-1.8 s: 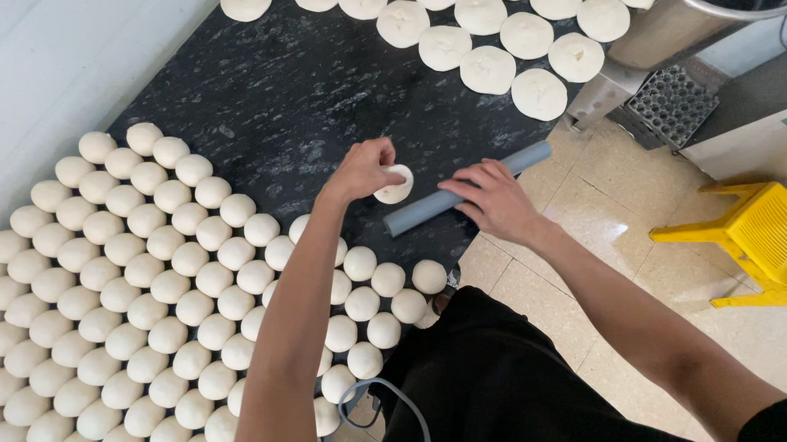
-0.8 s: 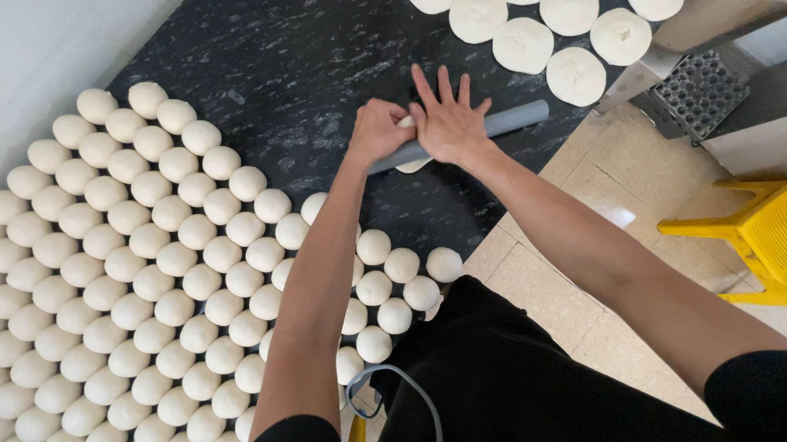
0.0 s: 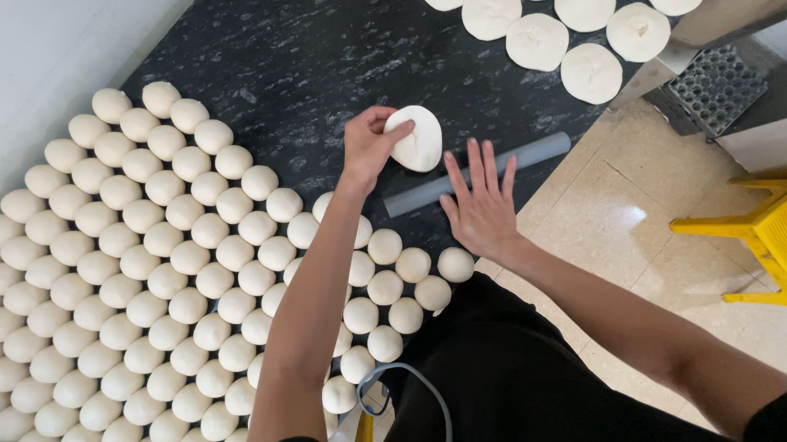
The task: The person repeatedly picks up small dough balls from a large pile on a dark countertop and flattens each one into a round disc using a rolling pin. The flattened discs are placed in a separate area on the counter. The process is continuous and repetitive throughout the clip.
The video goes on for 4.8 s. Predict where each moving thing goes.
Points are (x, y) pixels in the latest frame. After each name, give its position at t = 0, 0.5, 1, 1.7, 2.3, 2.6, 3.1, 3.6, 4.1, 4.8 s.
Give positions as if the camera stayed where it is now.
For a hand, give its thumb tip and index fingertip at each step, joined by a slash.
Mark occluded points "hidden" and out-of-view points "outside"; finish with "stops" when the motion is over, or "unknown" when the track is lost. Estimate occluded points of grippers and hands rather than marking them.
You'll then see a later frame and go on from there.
gray rolling pin: (477, 174) (466, 156) (466, 147) (481, 143) (470, 118) (496, 143) (529, 157) (535, 150) (493, 179) (487, 160)
white dough piece: (413, 138) (404, 139) (401, 135) outside outside stops
white dough piece: (456, 264) (456, 264) (456, 264) (456, 264) (456, 264) (482, 276) (443, 164) (450, 152) (449, 156) (438, 146)
left hand: (413, 131)/(405, 117) (410, 128)/(403, 115) (410, 135)/(402, 122) outside (471, 258)/(470, 230) (478, 280)/(489, 253) (443, 148)/(420, 109) (473, 118)/(458, 84) (453, 157)/(449, 140) (433, 148)/(427, 120)
right hand: (440, 189)/(447, 143) (426, 158)/(430, 114) (418, 142)/(422, 94) (441, 159)/(442, 127) (437, 125)/(440, 85) (464, 146)/(468, 108) (501, 153)/(520, 117) (508, 147)/(523, 117) (465, 200)/(473, 156) (452, 159)/(460, 123)

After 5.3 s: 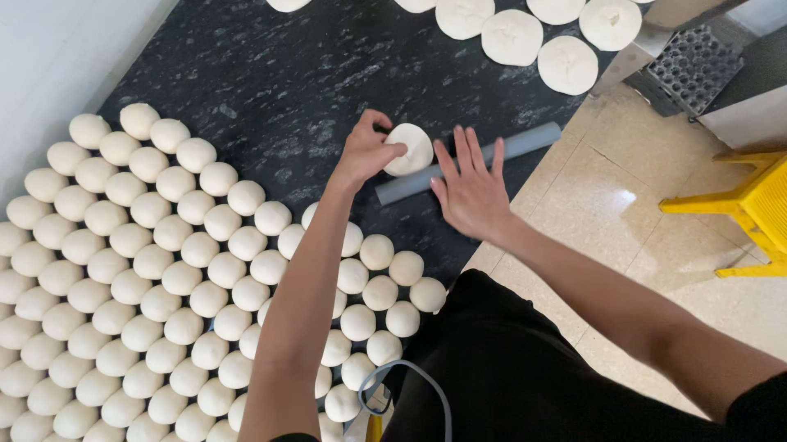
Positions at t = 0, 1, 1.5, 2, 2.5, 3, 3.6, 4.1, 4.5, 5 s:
gray rolling pin: (467, 163) (470, 166) (457, 152) (476, 137) (477, 130) (476, 128) (501, 172) (503, 164) (466, 176) (472, 179)
white dough piece: (407, 150) (385, 141) (385, 142) outside (350, 1) stops
white dough piece: (139, 120) (139, 120) (139, 120) (139, 120) (139, 120) (169, 101) (412, 179) (415, 185) (427, 153) (420, 151)
left hand: (402, 149)/(389, 125) (385, 128)/(377, 117) (389, 135)/(382, 120) outside (193, 65)/(176, 58) (193, 108)/(169, 92) (441, 168)/(425, 119) (430, 124)/(407, 92) (435, 154)/(427, 127) (417, 141)/(411, 128)
right hand: (434, 182)/(437, 144) (432, 186)/(434, 144) (412, 161)/(416, 115) (437, 167)/(439, 132) (434, 164)/(437, 124) (437, 158)/(440, 120) (470, 164)/(486, 122) (484, 167)/(497, 135) (456, 197)/(455, 156) (446, 191)/(449, 148)

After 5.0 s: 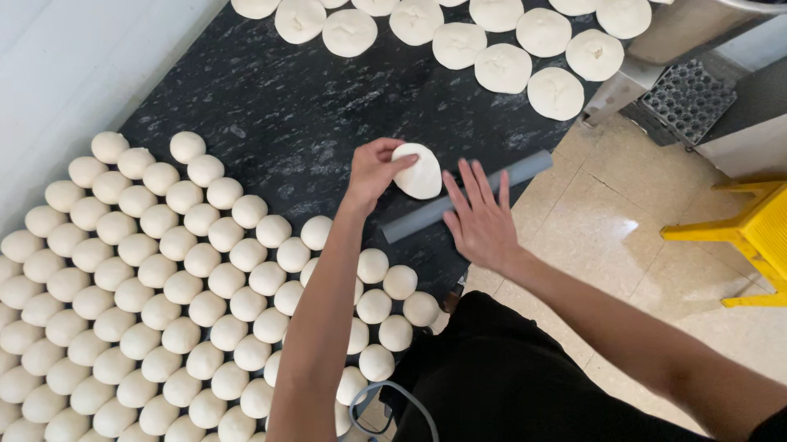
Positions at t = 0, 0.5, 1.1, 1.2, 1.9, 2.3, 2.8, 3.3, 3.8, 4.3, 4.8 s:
gray rolling pin: (467, 196) (456, 182) (463, 193) (465, 188) (454, 166) (474, 177) (465, 158) (425, 144) (452, 159) (511, 163) (499, 174)
white dough piece: (417, 171) (406, 169) (397, 172) (398, 181) (384, 172) (386, 131) (379, 59) stops
white dough piece: (187, 147) (187, 147) (187, 147) (187, 147) (187, 147) (187, 147) (187, 147) (163, 148) (337, 153) (431, 189) (420, 181)
left hand: (414, 161)/(409, 149) (410, 155)/(405, 141) (392, 159)/(386, 149) (395, 174)/(379, 149) (386, 168)/(371, 151) (390, 133)/(377, 114) (326, 58)/(325, 59) (204, 146)/(177, 133) (371, 129)/(370, 121) (471, 151)/(453, 110) (423, 174)/(413, 156)
right hand: (443, 208)/(444, 167) (429, 183)/(428, 142) (429, 211)/(431, 168) (431, 205)/(434, 165) (410, 163)/(413, 128) (436, 204)/(433, 168) (423, 184)/(421, 146) (384, 174)/(379, 138) (413, 163)/(413, 125) (488, 168)/(502, 131) (490, 193)/(481, 164)

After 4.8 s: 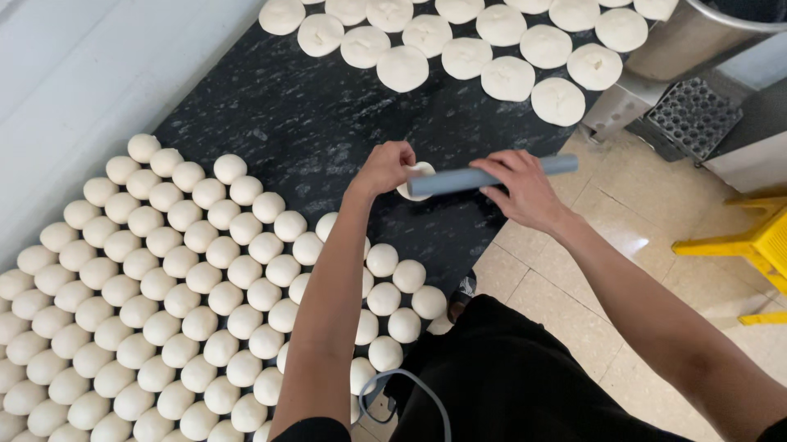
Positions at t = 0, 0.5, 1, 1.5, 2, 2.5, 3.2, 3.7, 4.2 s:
gray rolling pin: (492, 176) (457, 168) (451, 178) (448, 188) (445, 193) (438, 178) (449, 186) (440, 162) (411, 164)
white dough piece: (416, 182) (413, 168) (399, 163) (381, 168) (376, 159) (370, 162) (386, 142) (369, 65) (369, 65)
white dough piece: (230, 168) (230, 168) (230, 168) (230, 168) (230, 168) (230, 168) (230, 168) (230, 168) (198, 171)
left hand: (420, 179)/(411, 162) (417, 163)/(415, 146) (405, 167)/(399, 145) (389, 170)/(375, 147) (383, 161)/(374, 148) (383, 155)/(377, 144) (401, 149)/(393, 131) (351, 90)/(349, 88) (231, 172)/(210, 159)
right hand: (484, 194)/(475, 166) (426, 148)/(427, 115) (426, 177)/(428, 144) (423, 205)/(429, 167) (419, 212)/(419, 171) (405, 188)/(407, 146) (424, 213)/(425, 175) (409, 194)/(409, 156) (379, 182)/(374, 149)

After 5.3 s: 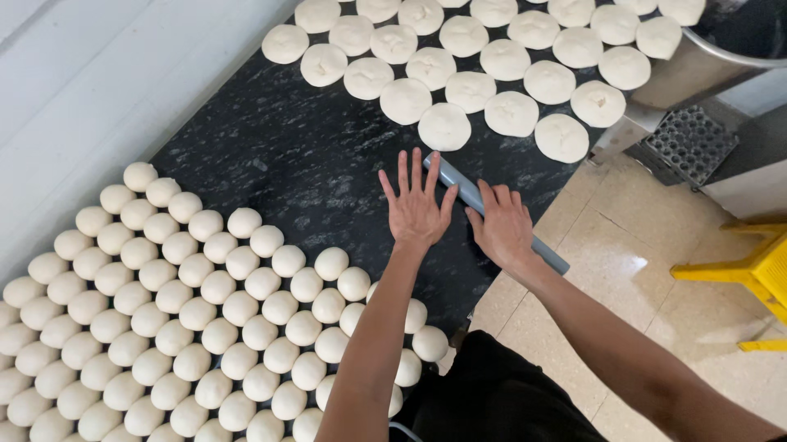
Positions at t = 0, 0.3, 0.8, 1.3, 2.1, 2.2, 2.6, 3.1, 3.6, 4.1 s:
gray rolling pin: (497, 214) (505, 196) (473, 202) (470, 211) (454, 188) (461, 204) (453, 179) (455, 190) (469, 224) (452, 214)
white dough piece: (417, 219) (420, 211) (425, 194) (416, 205) (400, 197) (397, 189) (399, 196) (393, 200) (461, 163) (468, 139)
left hand: (453, 188)/(433, 153) (422, 207)/(413, 184) (433, 194)/(427, 174) (418, 199)/(411, 170) (407, 184)/(403, 171) (403, 174)/(397, 163) (406, 180)/(398, 165) (401, 191)/(383, 170) (466, 157)/(458, 134) (374, 146)/(367, 142)
right hand: (468, 211)/(481, 180) (487, 212)/(485, 182) (441, 193)/(448, 162) (438, 219)/(443, 182) (409, 168)/(413, 128) (423, 213)/(427, 172) (405, 159)/(410, 120) (411, 185)/(414, 149) (437, 261)/(442, 217) (419, 239)/(417, 197)

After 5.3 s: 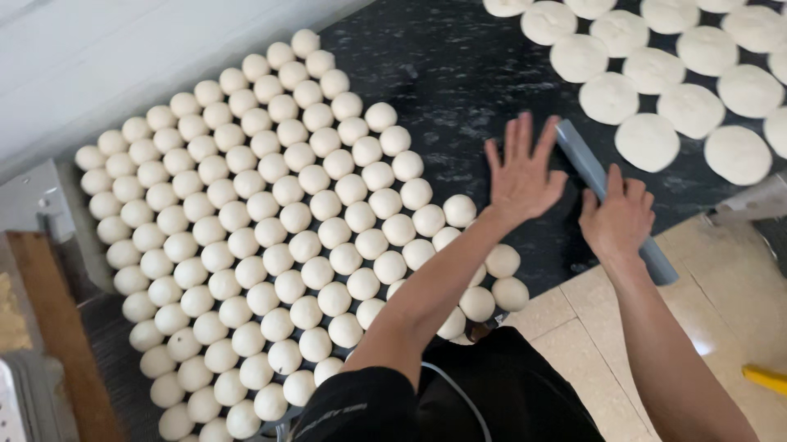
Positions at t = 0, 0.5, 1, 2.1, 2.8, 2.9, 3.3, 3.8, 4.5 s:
gray rolling pin: (612, 201) (635, 207) (588, 203) (585, 208) (584, 190) (580, 171) (582, 200) (576, 224) (582, 207)
white dough piece: (523, 190) (537, 196) (553, 174) (533, 171) (532, 161) (527, 167) (520, 164) (578, 151) (702, 178)
left hand: (558, 174)/(550, 118) (574, 140)/(553, 109) (554, 178)/(552, 158) (528, 166)/(523, 141) (534, 162)/(528, 129) (536, 155)/(535, 141) (516, 157)/(505, 136) (585, 157)/(587, 137) (574, 108)/(571, 105)
right hand: (587, 195)/(615, 167) (612, 209)/(636, 180) (561, 214)/(583, 179) (550, 218)/(578, 185) (551, 169)/(568, 140) (549, 135)/(564, 102) (541, 202)/(565, 168) (533, 236)/(559, 198) (538, 207)/(565, 169)

